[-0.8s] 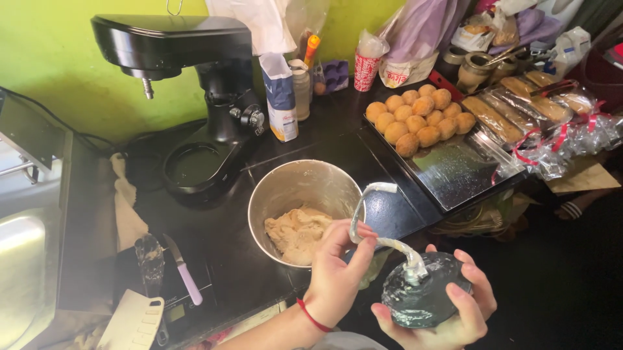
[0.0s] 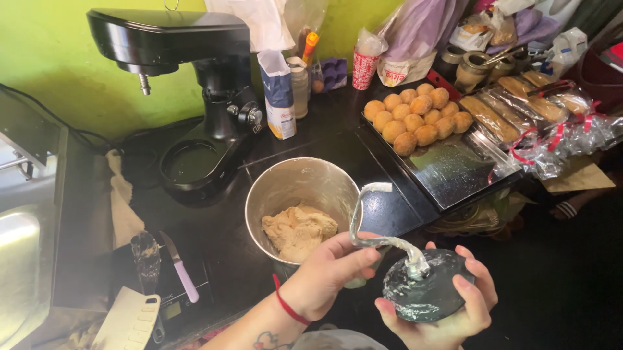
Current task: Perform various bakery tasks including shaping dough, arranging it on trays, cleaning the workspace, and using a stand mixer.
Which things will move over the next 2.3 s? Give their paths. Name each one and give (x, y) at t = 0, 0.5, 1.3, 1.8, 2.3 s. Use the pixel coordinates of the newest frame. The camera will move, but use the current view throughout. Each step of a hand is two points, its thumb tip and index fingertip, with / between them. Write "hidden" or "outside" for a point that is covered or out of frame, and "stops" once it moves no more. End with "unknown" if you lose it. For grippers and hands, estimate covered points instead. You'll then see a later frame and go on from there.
dough hook with black round guard: (416, 262) (443, 254) (443, 255) (414, 252) (407, 250)
left hand: (376, 254)/(380, 241) (351, 236)/(340, 221) (350, 217)/(338, 190) (380, 248)/(378, 240) (361, 244)/(366, 235)
right hand: (379, 303)/(462, 281) (407, 294)/(496, 275) (427, 293)/(489, 254) (422, 285)/(449, 238) (425, 279)/(438, 234)

